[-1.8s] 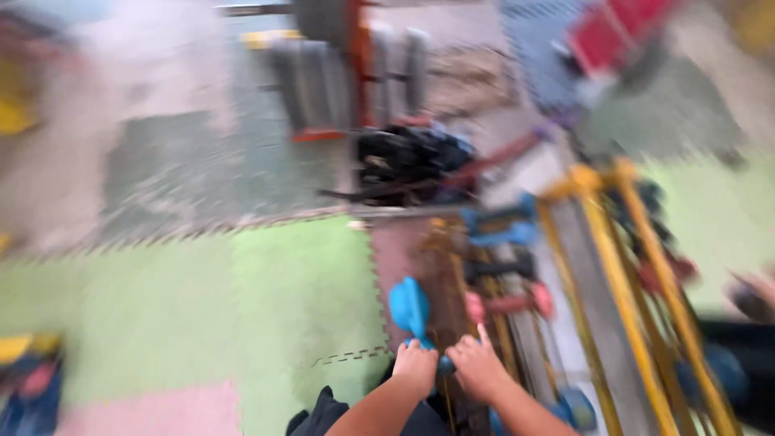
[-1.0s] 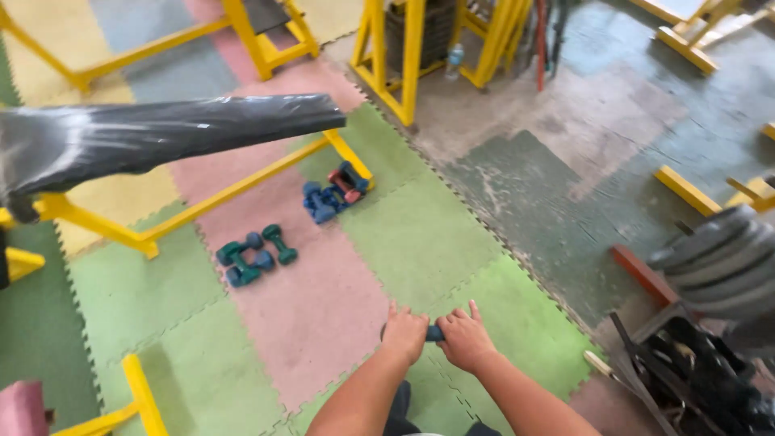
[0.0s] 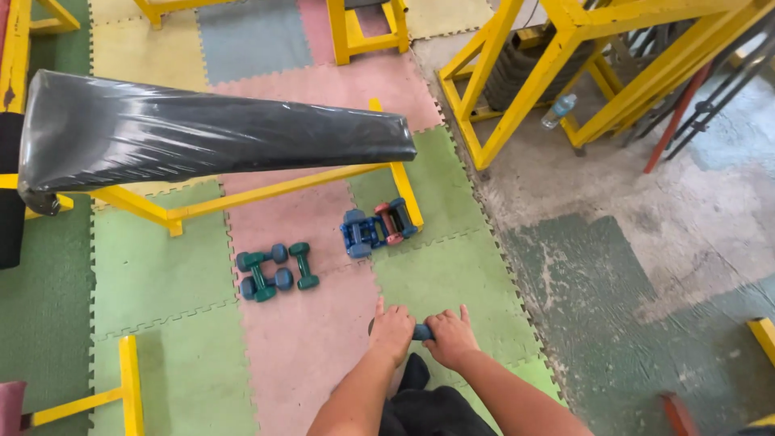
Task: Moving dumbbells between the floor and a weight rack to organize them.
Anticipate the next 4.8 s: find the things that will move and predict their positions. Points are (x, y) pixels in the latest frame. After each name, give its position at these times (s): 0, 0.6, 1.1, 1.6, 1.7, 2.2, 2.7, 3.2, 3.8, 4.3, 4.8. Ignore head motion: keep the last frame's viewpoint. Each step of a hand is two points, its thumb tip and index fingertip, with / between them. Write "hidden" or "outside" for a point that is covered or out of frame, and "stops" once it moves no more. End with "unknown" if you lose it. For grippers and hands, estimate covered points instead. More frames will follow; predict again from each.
light blue dumbbell with a worn brown end: (418, 332) (383, 277) (375, 243) (379, 231) (379, 231) (376, 229) (378, 242) stops
left hand: (404, 330)/(408, 326) (371, 253)/(372, 255) (374, 205)/(375, 208) (382, 199)/(381, 202) (383, 201)/(382, 204) (378, 198)/(381, 193) (388, 251)/(400, 227) (399, 331)/(437, 314) outside outside outside
right hand: (427, 346)/(428, 326) (384, 266)/(392, 254) (381, 222)/(388, 214) (382, 214)/(389, 209) (383, 215)/(389, 210) (393, 220)/(392, 213) (392, 250)/(404, 231) (400, 336)/(435, 323) outside outside outside

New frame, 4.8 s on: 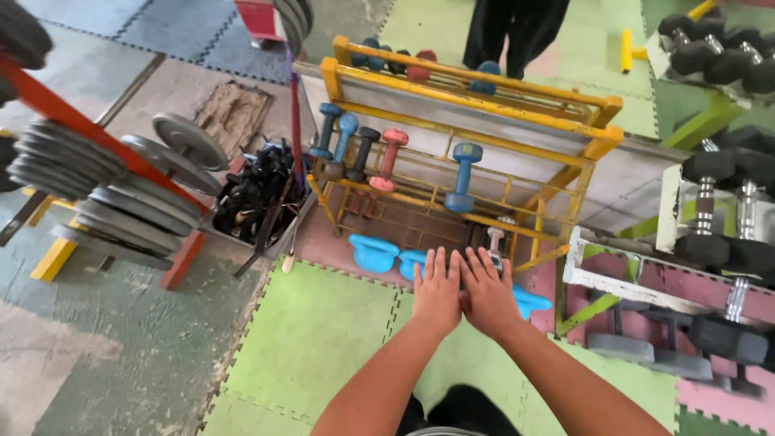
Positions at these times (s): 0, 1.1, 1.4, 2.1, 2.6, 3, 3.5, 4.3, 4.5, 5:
large blue dumbbell: (463, 178) (463, 178) (451, 180) (397, 237) (343, 390) outside outside outside outside outside
left hand: (458, 296)/(452, 252) (466, 184)/(435, 173) (449, 189)/(443, 186) (401, 248)/(388, 243) (359, 425)/(345, 420) outside outside outside outside outside
right hand: (465, 296)/(461, 257) (461, 163)/(444, 158) (452, 167)/(447, 164) (400, 216)/(391, 217) (353, 383)/(334, 392) outside outside outside outside outside

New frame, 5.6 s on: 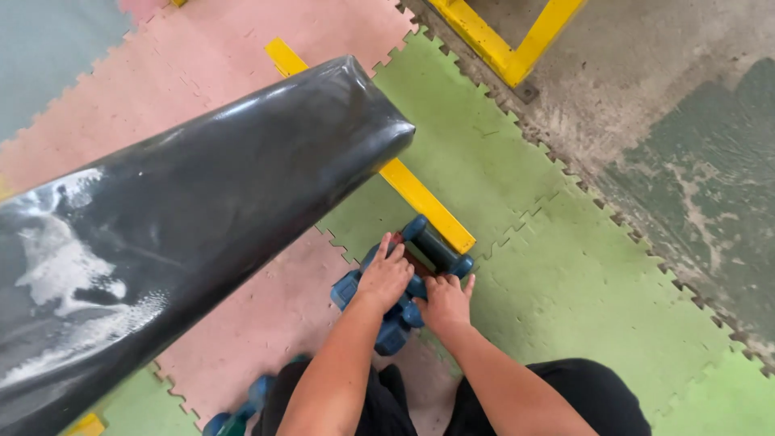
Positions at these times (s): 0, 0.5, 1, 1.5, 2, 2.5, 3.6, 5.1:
large blue dumbbell: (409, 282) (404, 272) (430, 322) stops
left hand: (401, 276)/(402, 269) (398, 297)/(406, 272) outside/(474, 413) outside outside outside unknown
right hand: (416, 303)/(427, 279) (424, 316)/(439, 279) outside/(484, 429) outside outside outside unknown

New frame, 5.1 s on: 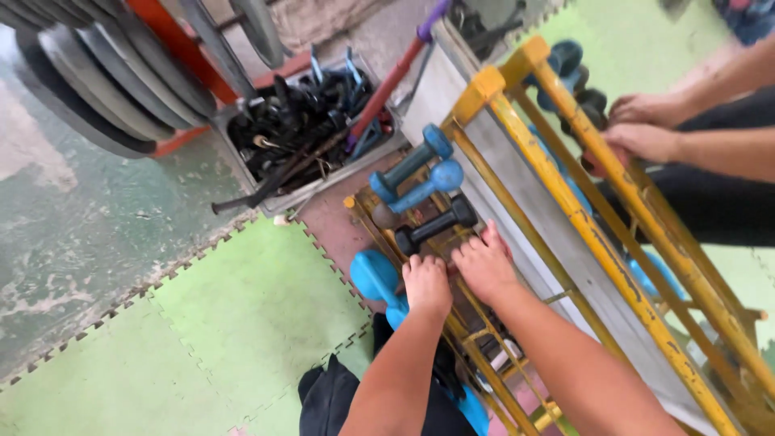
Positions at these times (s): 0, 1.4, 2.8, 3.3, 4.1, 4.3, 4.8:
pink dumbbell: (458, 262) outside outside outside outside outside outside
left hand: (445, 280)/(441, 268) outside outside outside outside outside outside
right hand: (465, 262)/(464, 259) outside outside outside outside outside outside

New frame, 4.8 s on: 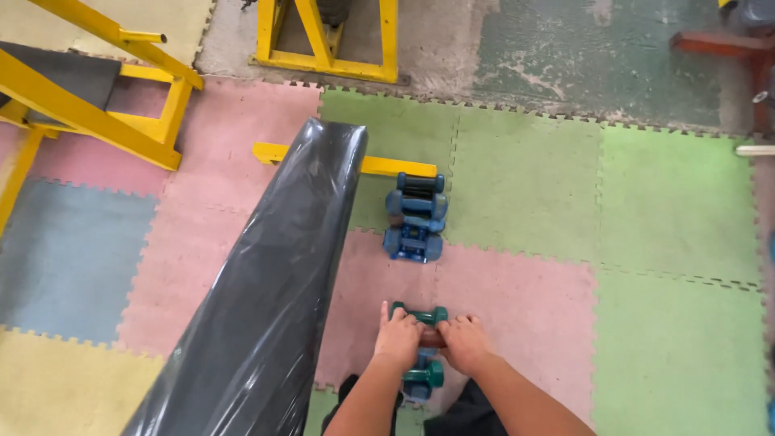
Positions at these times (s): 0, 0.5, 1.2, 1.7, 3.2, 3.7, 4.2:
pink dumbbell: (430, 338) (420, 282) (438, 283) stops
left hand: (415, 339)/(419, 330) (408, 278)/(411, 278) (401, 297)/(401, 280) (457, 362)/(451, 326) outside outside outside
right hand: (443, 356)/(442, 332) (432, 294)/(430, 282) (441, 289)/(436, 271) (468, 357)/(462, 326) outside outside outside

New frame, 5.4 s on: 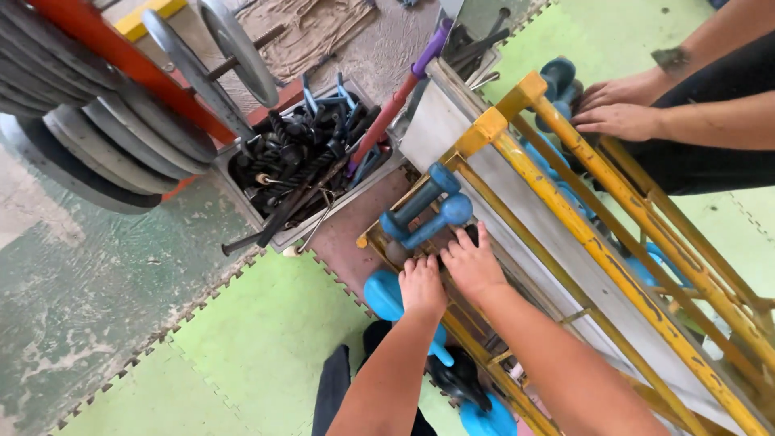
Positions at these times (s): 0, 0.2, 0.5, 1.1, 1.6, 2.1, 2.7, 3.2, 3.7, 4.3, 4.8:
black dumbbell: (443, 254) (442, 253) (444, 267) (345, 418) outside outside outside outside outside outside outside
left hand: (440, 286)/(433, 255) (431, 277)/(431, 264) (433, 287)/(429, 268) (342, 435)/(330, 422) outside outside outside outside outside outside outside
right hand: (454, 264)/(449, 253) (456, 265)/(452, 256) (457, 266)/(451, 254) (373, 408)/(350, 395) outside outside outside outside outside outside outside

